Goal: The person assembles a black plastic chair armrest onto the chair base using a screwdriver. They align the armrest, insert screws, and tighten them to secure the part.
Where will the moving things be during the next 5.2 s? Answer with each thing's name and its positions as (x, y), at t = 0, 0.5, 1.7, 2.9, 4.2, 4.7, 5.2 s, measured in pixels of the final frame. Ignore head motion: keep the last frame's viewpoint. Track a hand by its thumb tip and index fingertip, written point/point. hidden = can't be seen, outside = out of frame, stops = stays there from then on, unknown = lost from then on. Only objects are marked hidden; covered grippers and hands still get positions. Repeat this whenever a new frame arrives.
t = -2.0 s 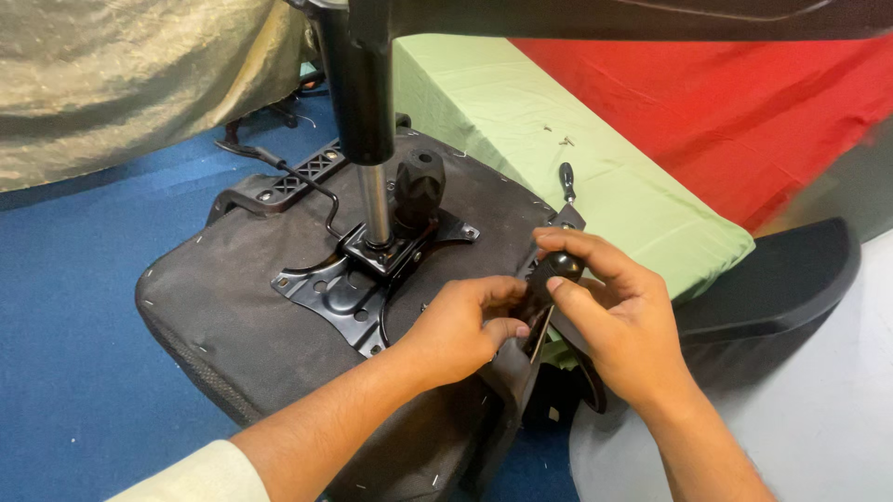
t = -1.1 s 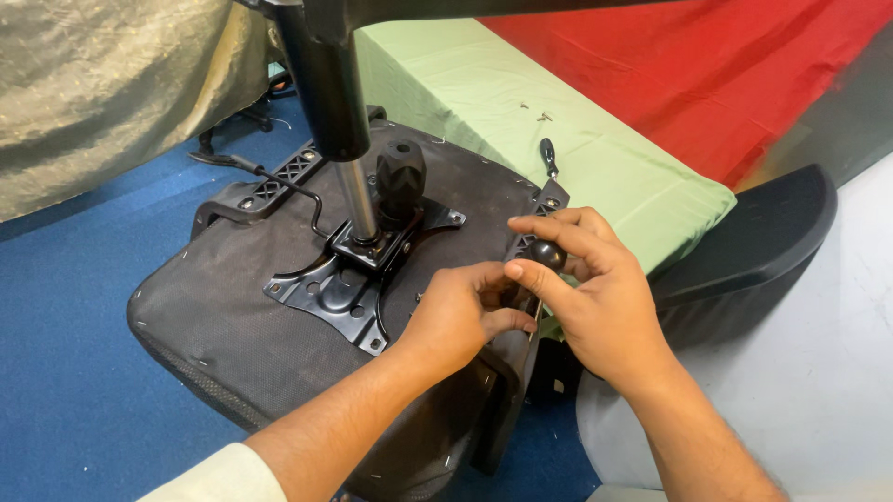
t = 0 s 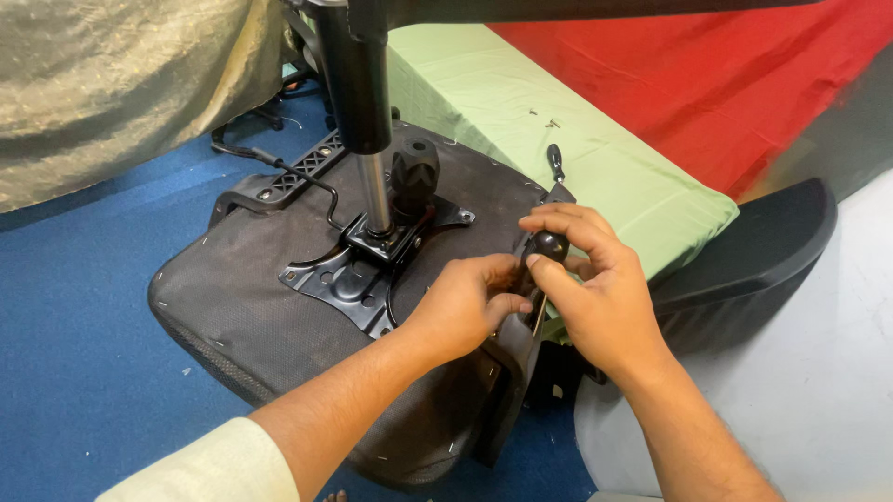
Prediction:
large black-handled screwdriver: (537, 264) (532, 255) (516, 249) (531, 247) (507, 243) (506, 243) (516, 249)
left hand: (526, 305)/(530, 284) (522, 296)/(534, 267) (520, 314)/(509, 277) (525, 293)/(523, 265) (488, 295)/(497, 292) (491, 307)/(488, 295) (496, 315)/(483, 297)
right hand: (537, 262)/(524, 229) (533, 256)/(522, 216) (519, 248)/(520, 190) (514, 239)/(525, 203) (505, 219)/(524, 196) (506, 237)/(508, 206) (521, 249)/(512, 207)

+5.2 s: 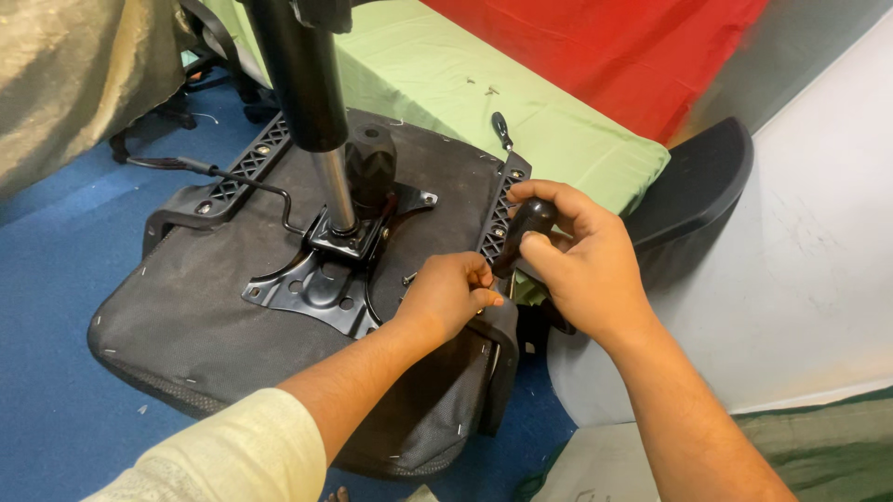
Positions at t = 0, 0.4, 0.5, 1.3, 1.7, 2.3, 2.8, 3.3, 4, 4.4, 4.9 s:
left hand: (499, 300)/(483, 285) (504, 308)/(490, 292) (501, 295)/(498, 258) (536, 285)/(525, 251) (520, 283)/(524, 250) (511, 277)/(524, 253) (506, 264)/(520, 246) (518, 271)/(513, 237) (518, 275)/(517, 248) (513, 276)/(515, 248) (515, 260)/(529, 240)
right hand: (525, 236)/(509, 194) (522, 235)/(524, 191) (528, 235)/(529, 180) (544, 239)/(536, 192) (528, 222)/(532, 186) (515, 228)/(523, 206) (517, 220)/(513, 190) (524, 215)/(512, 193) (517, 236)/(513, 194) (516, 211)/(526, 179) (525, 206)/(527, 181)

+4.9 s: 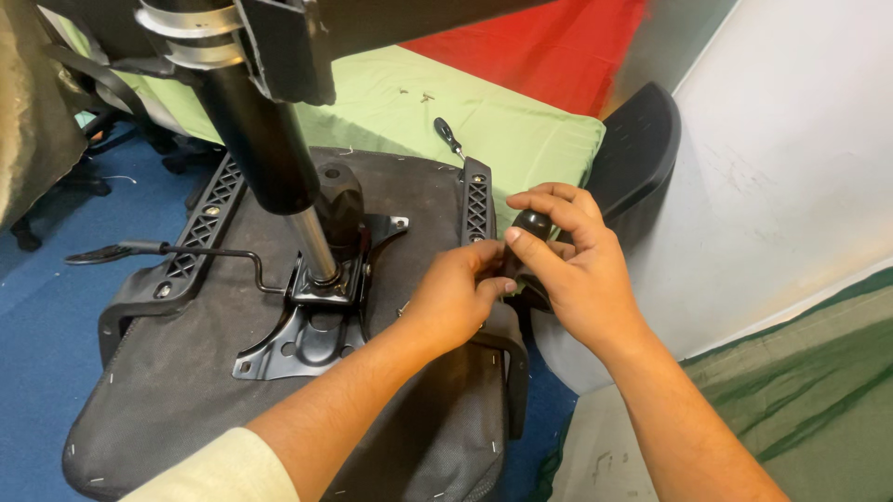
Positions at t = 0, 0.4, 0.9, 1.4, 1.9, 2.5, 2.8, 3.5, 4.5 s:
left hand: (509, 283)/(518, 258) (525, 285)/(506, 264) (517, 305)/(495, 277) (514, 301)/(514, 279) (521, 297)/(520, 266) (511, 297)/(511, 260) (513, 307)/(497, 270) (505, 285)/(496, 262) (512, 293)/(516, 266)
right hand: (514, 234)/(511, 206) (513, 239)/(502, 198) (502, 246)/(512, 193) (503, 255)/(497, 224) (532, 267)/(512, 226) (537, 256)/(514, 221) (522, 256)/(510, 211) (532, 246)/(524, 193) (532, 255)/(514, 222)

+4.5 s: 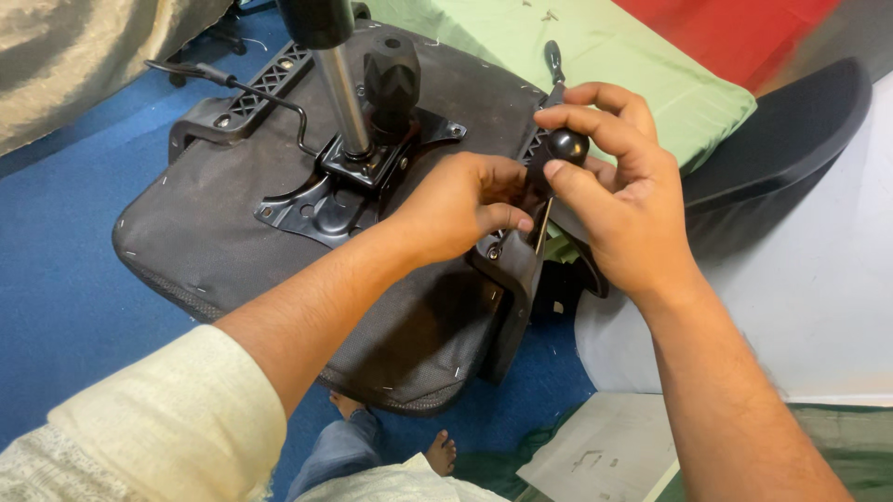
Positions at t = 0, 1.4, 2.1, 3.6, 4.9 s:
large black-handled screwdriver: (547, 167) (553, 176) (546, 190) (530, 187) (518, 160)
left hand: (528, 225)/(544, 200) (526, 218)/(536, 187) (524, 241)/(535, 214) (524, 255)/(512, 222) (510, 224)/(505, 192)
right hand: (554, 173)/(546, 128) (553, 163)/(546, 127) (533, 188)/(534, 143) (518, 190)/(535, 125) (503, 148)/(523, 97)

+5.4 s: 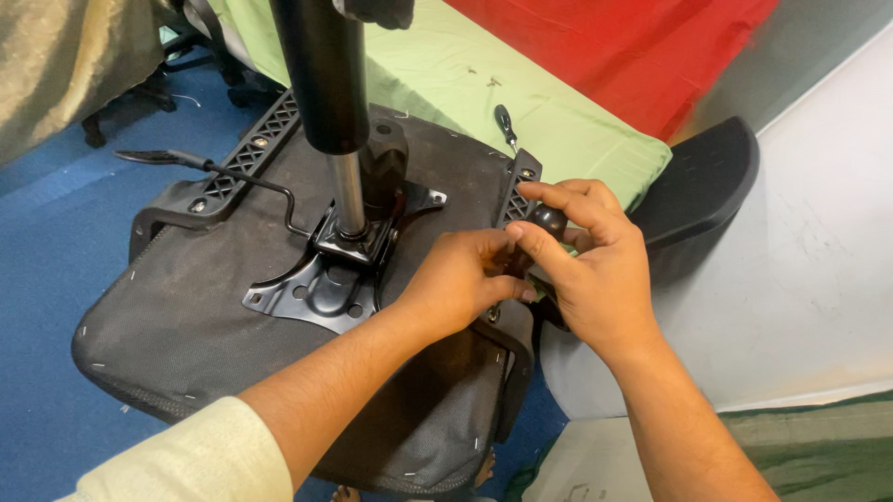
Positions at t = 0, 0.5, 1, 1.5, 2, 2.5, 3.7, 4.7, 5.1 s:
large black-handled screwdriver: (532, 243) (540, 246) (537, 248) (535, 239) (536, 247) (546, 256) (553, 267) (557, 255) (534, 266)
left hand: (527, 290)/(529, 267) (515, 294)/(530, 270) (521, 286)/(539, 261) (525, 282)/(535, 249) (526, 305)/(517, 276) (540, 301)/(539, 278) (538, 311)/(537, 281) (499, 318)/(495, 288) (488, 328)/(486, 319)
right hand: (513, 233)/(521, 191) (537, 235)/(538, 201) (555, 253)/(538, 211) (543, 246)/(539, 200) (533, 258)/(538, 200) (532, 260)/(527, 217) (565, 272)/(540, 235) (556, 255)/(555, 198) (510, 266)/(519, 231)

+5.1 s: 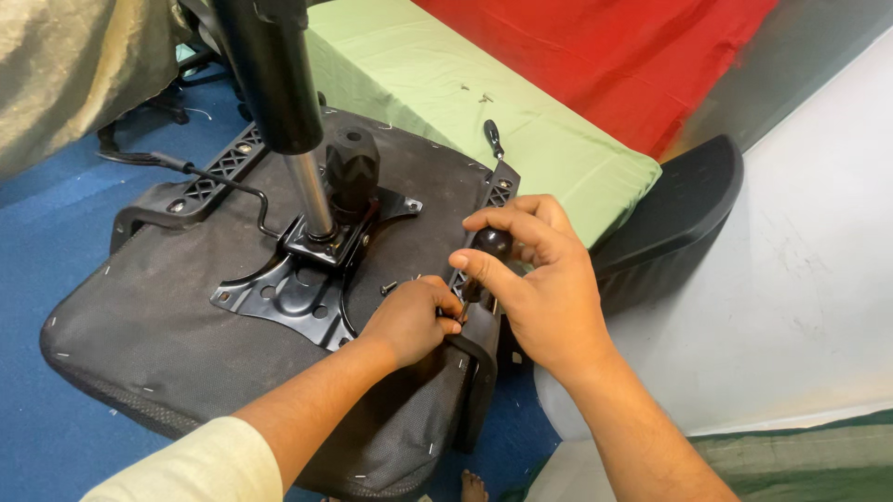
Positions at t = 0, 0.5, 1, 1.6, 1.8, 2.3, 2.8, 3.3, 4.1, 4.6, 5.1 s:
large black-handled screwdriver: (483, 262) (496, 250) (499, 259) (501, 264) (504, 255) (497, 254) (504, 249) (509, 255) (495, 244) (489, 245) (541, 220)
left hand: (458, 329)/(457, 320) (463, 326)/(457, 317) (467, 335)/(460, 325) (461, 332)/(464, 311) (453, 322)/(467, 302) (484, 296)/(503, 270) (486, 285)/(511, 247) (487, 291)/(495, 264) (490, 289)/(504, 274) (488, 303)/(474, 265) (473, 276)/(474, 247)
right hand: (458, 261)/(469, 228) (505, 248)/(487, 217) (507, 259)/(486, 217) (506, 267)/(486, 224) (497, 242)/(505, 209) (515, 253)/(499, 208) (510, 251)/(527, 192) (494, 253)/(515, 198) (495, 240)/(501, 198) (492, 241)/(507, 181) (538, 218)/(575, 168)

